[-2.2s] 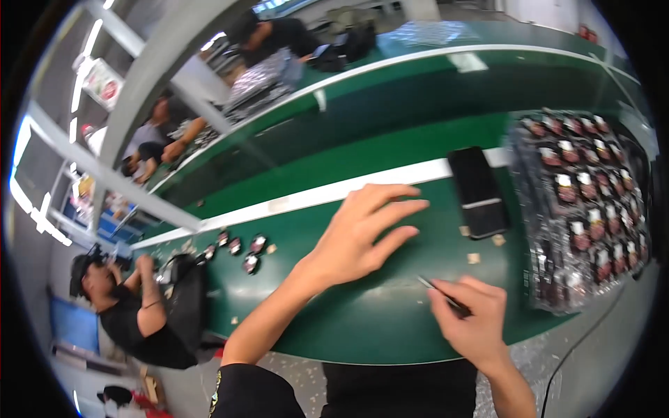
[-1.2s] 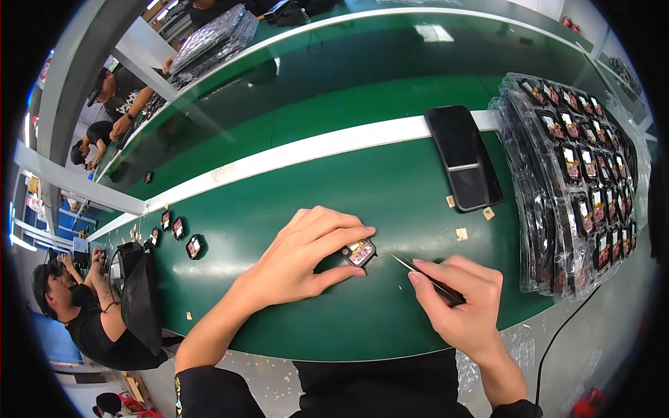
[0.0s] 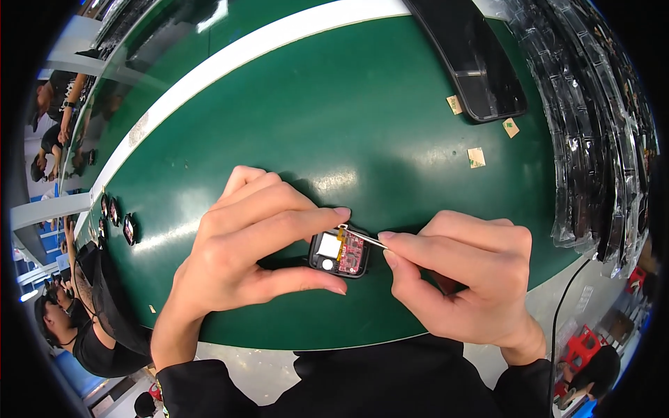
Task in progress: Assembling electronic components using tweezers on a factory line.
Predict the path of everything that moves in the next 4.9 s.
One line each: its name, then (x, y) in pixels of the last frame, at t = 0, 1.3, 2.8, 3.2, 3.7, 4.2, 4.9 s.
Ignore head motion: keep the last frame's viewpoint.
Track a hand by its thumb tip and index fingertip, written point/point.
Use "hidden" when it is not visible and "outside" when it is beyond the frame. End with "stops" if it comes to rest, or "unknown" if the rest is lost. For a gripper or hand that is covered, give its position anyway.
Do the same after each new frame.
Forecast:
black-handled metal tweezers: (385, 247) (379, 253) hidden hidden hidden (465, 285) hidden
open smartwatch case with red circuit board: (340, 251) (330, 263) hidden hidden hidden hidden hidden
left hand: (334, 298)/(333, 217) (327, 302)/(326, 232) (573, 291)/(630, 161) (581, 275)/(638, 157) unknown
right hand: (399, 258)/(393, 239) (397, 261)/(387, 247) (470, 277)/(464, 274) (449, 258)/(454, 269) (453, 264)/(454, 267) (466, 283)/(465, 286) unknown

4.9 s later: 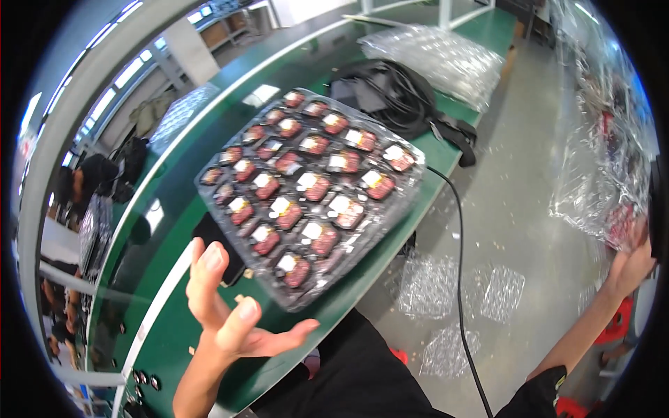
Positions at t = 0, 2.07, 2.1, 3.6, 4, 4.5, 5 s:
black-handled metal tweezers: hidden (265, 348) (249, 349) (236, 341) stops
open smartwatch case with red circuit board: hidden (176, 334) (186, 342) (225, 349) (223, 348) stops
clear plastic tray: (598, 188) (299, 186) stops
left hand: (309, 323)/(244, 305) (181, 331)/(162, 308) (198, 338)/(179, 312) (238, 368)/(222, 338) (236, 366)/(219, 337) (237, 369)/(219, 338) (231, 374)/(221, 343)
right hand: (651, 215)/(650, 198) (270, 360)/(268, 344) (254, 363)/(255, 345) (247, 344)/(234, 337) (247, 344)/(232, 336) (245, 342)/(227, 335) (245, 344)/(233, 340)

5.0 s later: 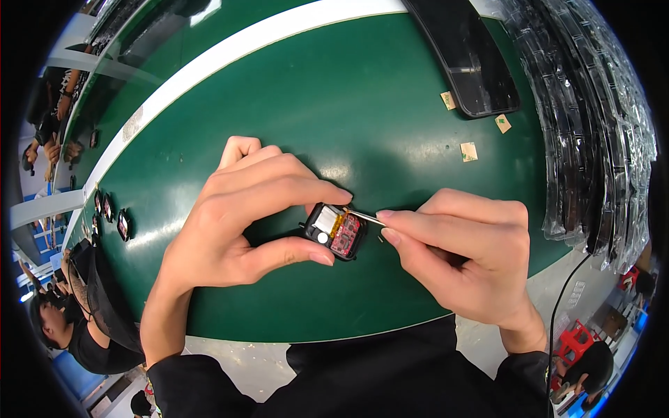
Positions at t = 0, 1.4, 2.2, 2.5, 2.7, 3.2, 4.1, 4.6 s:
black-handled metal tweezers: (380, 223) (403, 202) (403, 201) (395, 209) (432, 211) (432, 210) (401, 224) (388, 232)
open smartwatch case with red circuit board: hidden hidden hidden hidden (69, 116) (120, 105) (322, 226) (330, 226)
left hand: (330, 280)/(327, 199) (332, 257)/(332, 193) unknown
right hand: (400, 233)/(391, 216) (414, 220)/(409, 202) (394, 199)/(391, 174) (388, 206)/(385, 183) (418, 207)/(418, 188) (416, 206)/(417, 185) (392, 230)/(383, 203) (381, 230)/(371, 212)

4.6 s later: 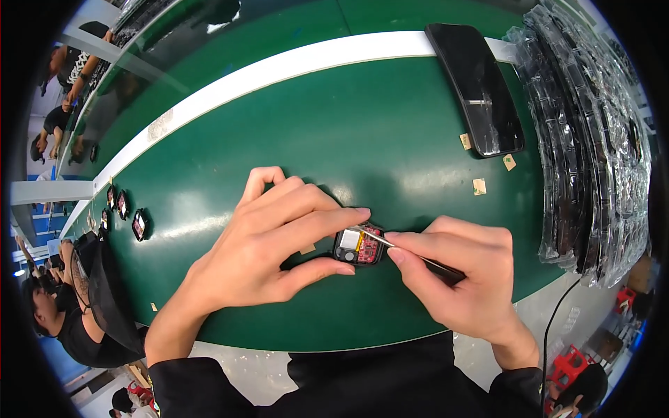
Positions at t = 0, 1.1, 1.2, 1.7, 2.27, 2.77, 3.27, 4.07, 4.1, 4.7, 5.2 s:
black-handled metal tweezers: (408, 253) (390, 238) (391, 238) (387, 241) (394, 238) (392, 237) (383, 237) (386, 244) (386, 244) (384, 247) (384, 251)
open smartwatch case with red circuit board: (359, 246) (356, 243) (356, 243) (357, 244) (354, 243) (355, 243) (354, 244) (348, 251) stops
left hand: (345, 276)/(358, 217) (342, 279)/(344, 214) (343, 280)/(343, 215) (346, 282)/(343, 215) (342, 282)/(337, 215) (344, 279)/(336, 213) (343, 284)/(339, 215) (336, 291)/(335, 220) (336, 291)/(335, 220) (338, 287)/(338, 223) (339, 290)/(339, 228)

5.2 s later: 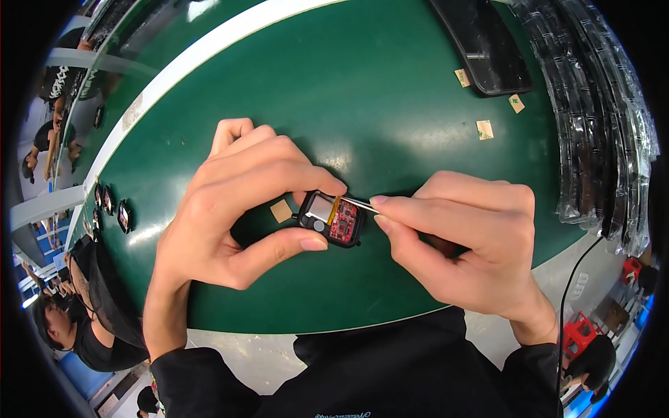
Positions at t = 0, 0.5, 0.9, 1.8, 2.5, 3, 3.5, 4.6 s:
black-handled metal tweezers: (376, 211) (426, 212) (432, 221) (448, 210) (447, 197) (447, 207) (433, 220) (361, 202)
open smartwatch case with red circuit board: (330, 218) (331, 205) (317, 175) hidden hidden hidden hidden hidden
open smartwatch case with red circuit board: (124, 215) (124, 215) (124, 215) hidden hidden (255, 146) (320, 199) (330, 220)
open smartwatch case with red circuit board: (109, 200) (109, 200) (109, 200) (109, 200) (129, 155) (148, 137) stops
left hand: (326, 261)/(321, 189) (321, 247)/(323, 180) (326, 212)/(316, 131) (181, 106)/(146, 75) (165, 153)/(139, 126) (274, 175)/(275, 101) (322, 237)/(318, 165) (330, 267)/(315, 187)
right hand: (398, 216)/(379, 202) (417, 213)/(415, 191) (418, 223)/(414, 199) (429, 206)/(429, 185) (435, 194)/(435, 178) (429, 202)/(428, 179) (424, 213)/(421, 189) (387, 217)/(381, 198)

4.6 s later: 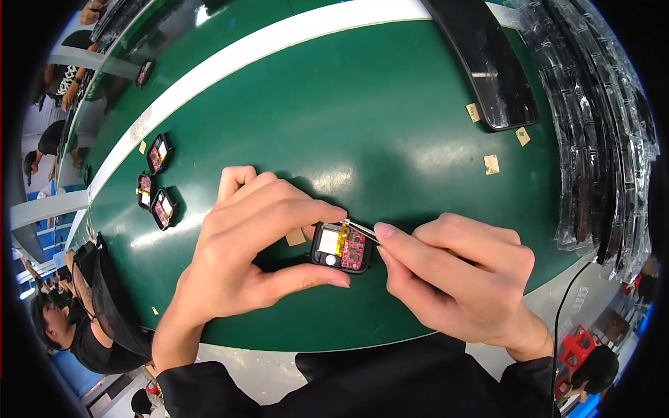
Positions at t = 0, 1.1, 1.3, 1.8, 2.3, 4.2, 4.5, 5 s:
black-handled metal tweezers: (372, 234) (375, 245) (374, 246) (394, 245) (415, 248) (428, 244) (445, 237) (452, 234)
open smartwatch case with red circuit board: (341, 247) (334, 257) (334, 257) (329, 252) (304, 230) hidden hidden hidden
open smartwatch case with red circuit board: (145, 72) (145, 72) (145, 72) (145, 72) (145, 72) (223, 23) (340, 122) (350, 193)
left hand: (339, 292)/(327, 216) (331, 302)/(326, 226) (331, 301)/(326, 226) (326, 292)/(324, 221) (311, 250)/(302, 190) (239, 23)/(223, 9) (337, 140)/(369, 97) (347, 239)/(360, 156)
right hand: (396, 248)/(391, 232) (399, 252)/(382, 239) (397, 253)/(379, 241) (406, 250)/(404, 237) (406, 249)/(409, 223) (413, 243)/(413, 223) (427, 233)/(429, 212) (434, 229)/(436, 207)

